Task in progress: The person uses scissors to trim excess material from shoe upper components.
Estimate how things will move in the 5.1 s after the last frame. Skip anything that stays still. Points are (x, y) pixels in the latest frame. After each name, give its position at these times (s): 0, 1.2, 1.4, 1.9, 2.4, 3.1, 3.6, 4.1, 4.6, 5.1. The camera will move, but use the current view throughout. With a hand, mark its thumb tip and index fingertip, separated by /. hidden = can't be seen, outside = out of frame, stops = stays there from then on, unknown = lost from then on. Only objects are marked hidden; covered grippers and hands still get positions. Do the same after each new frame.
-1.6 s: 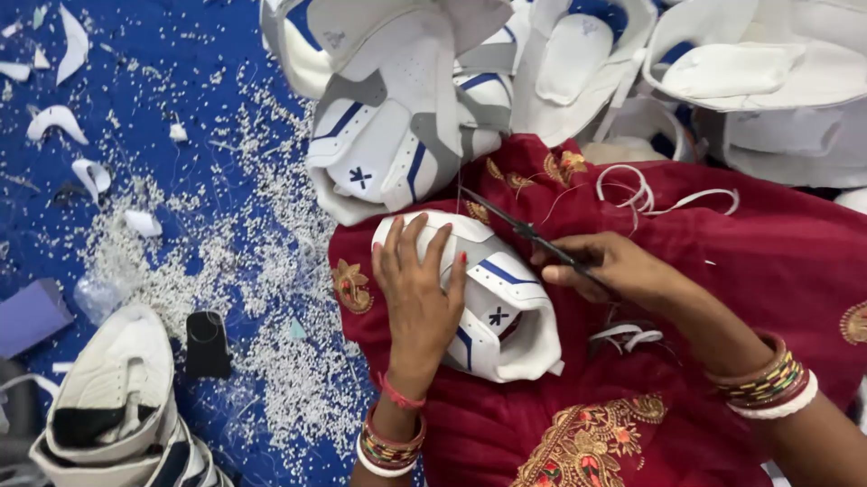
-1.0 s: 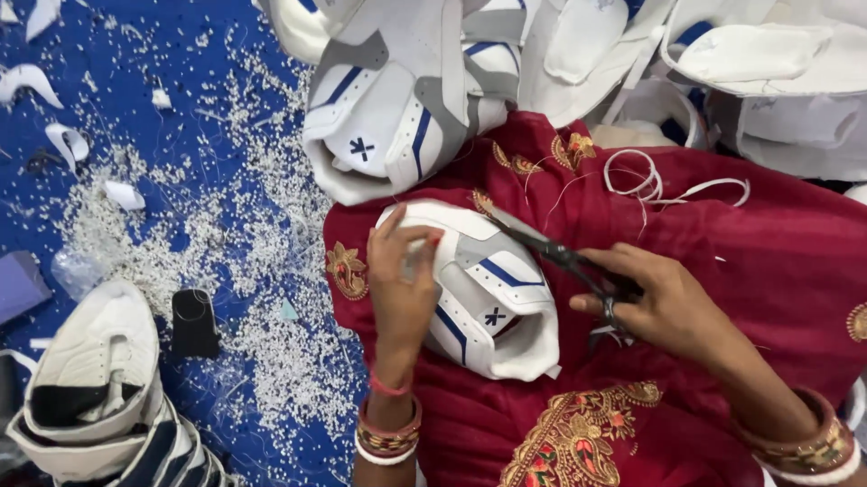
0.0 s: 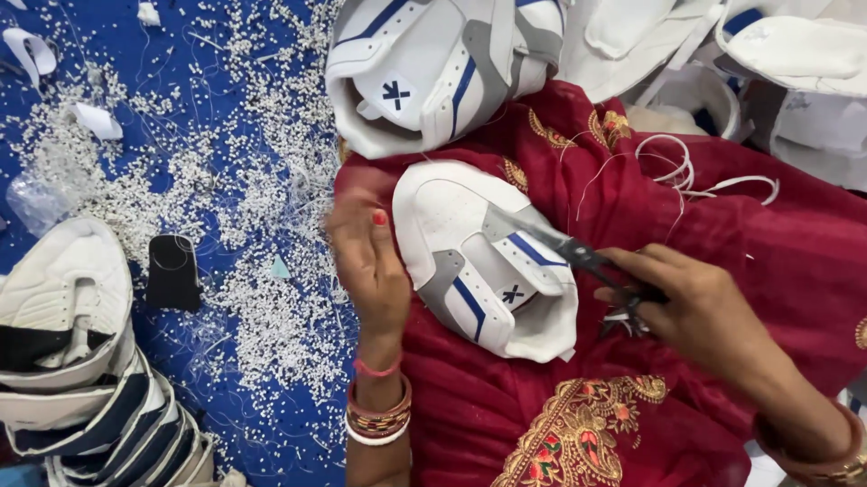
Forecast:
black-handled scissors: (580, 254) (563, 271) (551, 263) (589, 236) (724, 289) (645, 298) (644, 286) (668, 293) (639, 280) (632, 280)
white shoe upper with grey and blue trim: (485, 260) (489, 248) (490, 244) (483, 242) (559, 252) (587, 248) (589, 250) (573, 253) (580, 254) (581, 254)
left hand: (393, 213)/(394, 205) (453, 237)/(455, 229) (452, 234)/(453, 228) (415, 309)/(369, 272) (552, 390)/(554, 349) (577, 213)/(574, 206) (582, 233)/(579, 230) (519, 164)/(502, 140) (560, 214)/(554, 203) (563, 215)/(557, 205)
right hand: (625, 307)/(598, 252) (631, 324)/(591, 255) (614, 310)/(576, 243) (575, 275)/(594, 248) (698, 313)/(714, 287) (695, 359)/(688, 303) (694, 344)/(677, 282) (690, 345)/(699, 299) (692, 337)/(681, 279) (679, 330)/(664, 279)

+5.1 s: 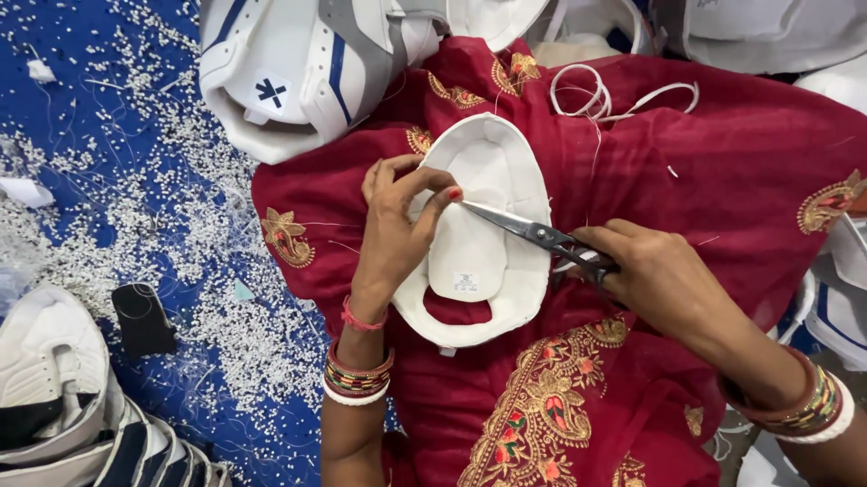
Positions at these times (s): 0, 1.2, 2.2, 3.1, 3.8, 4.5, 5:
black-handled scissors: (549, 238) (688, 194) (676, 140) (664, 149) (663, 156) (657, 159) (641, 170)
white shoe upper with grey and blue trim: (474, 230) (462, 180) (538, 159) (527, 149) (525, 151) (525, 158) (519, 164)
left hand: (457, 192)/(450, 184) (399, 278)/(405, 219) (468, 235)/(480, 182) (461, 260)/(435, 182) (462, 269)/(433, 185) (466, 270)/(434, 190) (463, 272)/(427, 190)
right hand: (604, 276)/(577, 230) (643, 257)/(643, 228) (661, 186)/(639, 189) (595, 232)/(614, 173) (589, 240)/(615, 177) (588, 241)/(611, 180) (580, 250)/(599, 197)

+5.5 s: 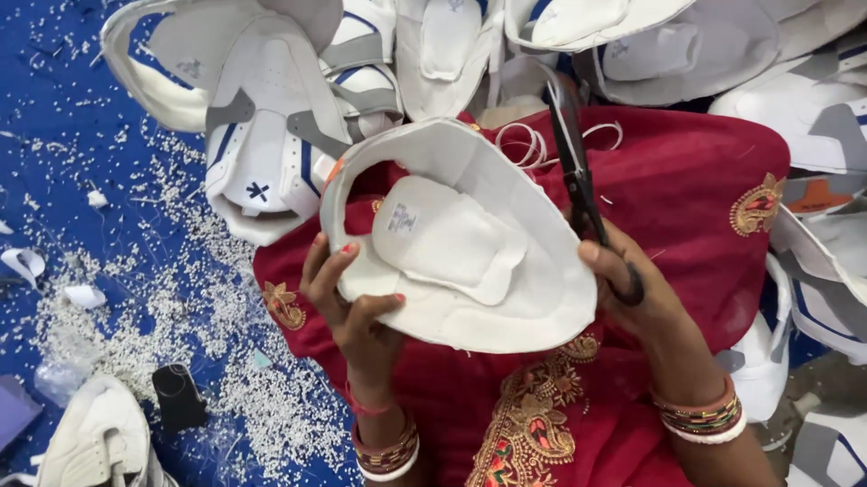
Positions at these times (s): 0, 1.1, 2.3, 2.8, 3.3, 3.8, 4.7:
black-handled scissors: (581, 189) outside (588, 278) (533, 306) (483, 294) (469, 299) (498, 290)
white shoe upper with grey and blue trim: (461, 237) outside hidden hidden hidden hidden hidden
white shoe upper with grey and blue trim: (271, 133) hidden (403, 346) (401, 329) (374, 339) (380, 340) (374, 335)
right hand: (598, 240)/(565, 230) outside (577, 326)/(572, 263) (544, 352)/(544, 298) (537, 321)/(490, 276) (522, 322)/(486, 284) (476, 355)/(484, 323)

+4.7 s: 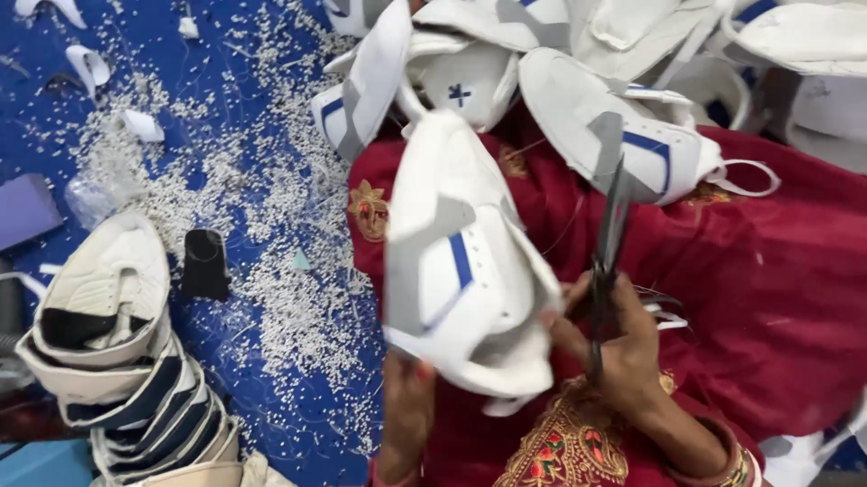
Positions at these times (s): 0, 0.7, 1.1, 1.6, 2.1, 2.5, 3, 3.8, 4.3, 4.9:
black-handled scissors: (603, 264) (605, 270) (603, 265) (598, 262) (590, 255) (590, 255) (618, 265) (655, 191) (632, 240) (624, 263)
white shoe upper with grey and blue trim: (467, 257) (530, 234) (528, 234) (533, 235) (530, 239) (530, 240) (539, 240) (529, 163) (537, 232) (531, 262)
left hand: (429, 356)/(427, 324) (495, 238)/(511, 176) (495, 238)/(511, 190) (502, 242)/(520, 200) (501, 239)/(520, 195) (501, 237)/(516, 203) (522, 287)/(513, 234) (469, 254)/(474, 214) (471, 264)/(464, 226) (470, 232)/(476, 209)
right hand: (550, 319)/(569, 292) (651, 322)/(640, 272) (657, 319)/(640, 261) (658, 314)/(635, 260) (648, 300)/(625, 250) (647, 294)/(627, 251) (635, 310)/(651, 265) (652, 236)/(613, 219) (608, 293)/(608, 233) (598, 319)/(602, 267)

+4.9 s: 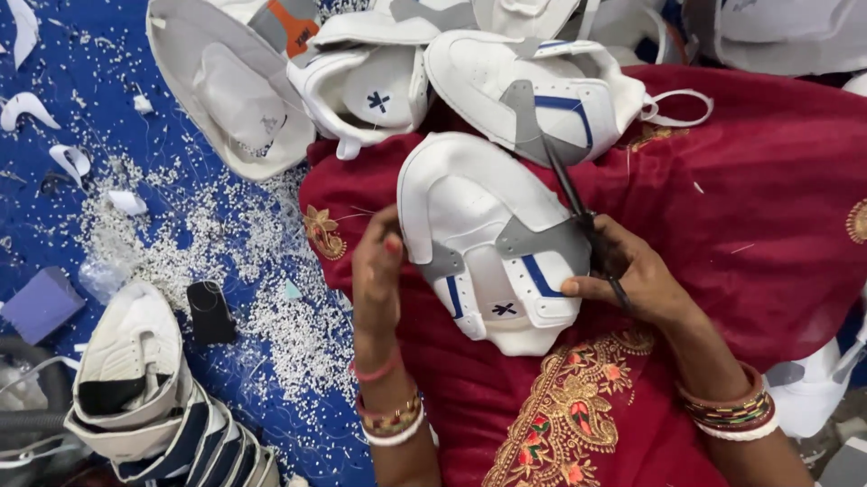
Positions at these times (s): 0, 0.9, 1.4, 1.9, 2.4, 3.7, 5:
black-handled scissors: (585, 223) (609, 223) (604, 340) (533, 371) (529, 382) (544, 387) (550, 384)
white shoe upper with grey and blue trim: (490, 243) (484, 266) (446, 242) (463, 260) (458, 271) (469, 288) (488, 290)
left hand: (397, 240)/(412, 210) (448, 320)/(448, 282) (432, 301)/(418, 275) (454, 326)/(436, 292) (450, 328)/(438, 296) (454, 344)/(448, 316) (462, 343)/(456, 329)
right hand: (567, 288)/(566, 232) (568, 278)/(579, 235) (573, 372)/(597, 319) (527, 425)/(541, 361) (536, 435)/(542, 377) (554, 437)/(551, 382) (566, 433)/(558, 399)

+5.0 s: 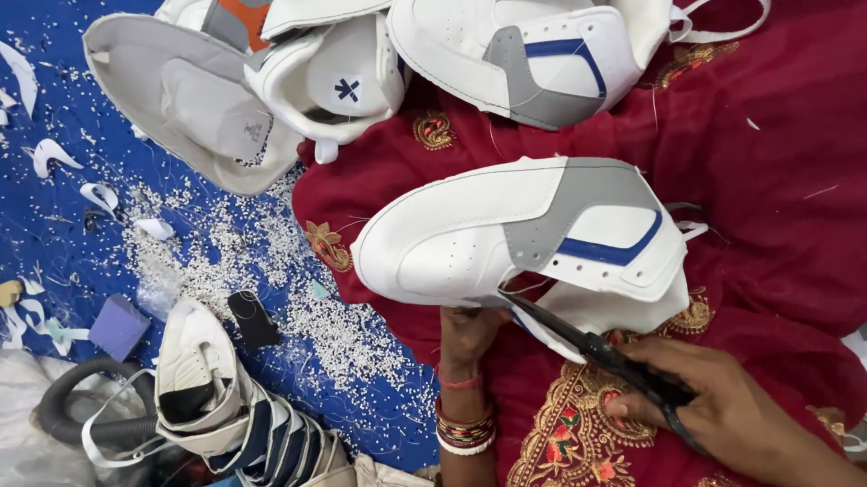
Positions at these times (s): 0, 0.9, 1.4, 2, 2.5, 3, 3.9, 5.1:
black-handled scissors: (599, 352) (730, 230) (609, 179) (610, 184) outside (725, 44) (610, 152) (626, 192)
white shoe upper with grey and blue trim: (526, 250) (484, 255) (526, 256) (534, 276) (540, 109) (562, 138) (509, 311) (484, 246)
left hand: (503, 309)/(496, 295) (452, 308)/(447, 259) (445, 284)/(442, 229) (442, 198)/(453, 206) (410, 200)/(455, 185) (435, 224)/(476, 186) (414, 235)/(416, 260) (421, 262)/(451, 215)
right hand: (617, 407)/(610, 366) (677, 303)/(701, 243) (603, 263)/(598, 205) (586, 256)/(584, 212) (685, 54)/(676, 29) (687, 111)/(670, 91) (587, 228)/(595, 174) (576, 276)/(603, 211)

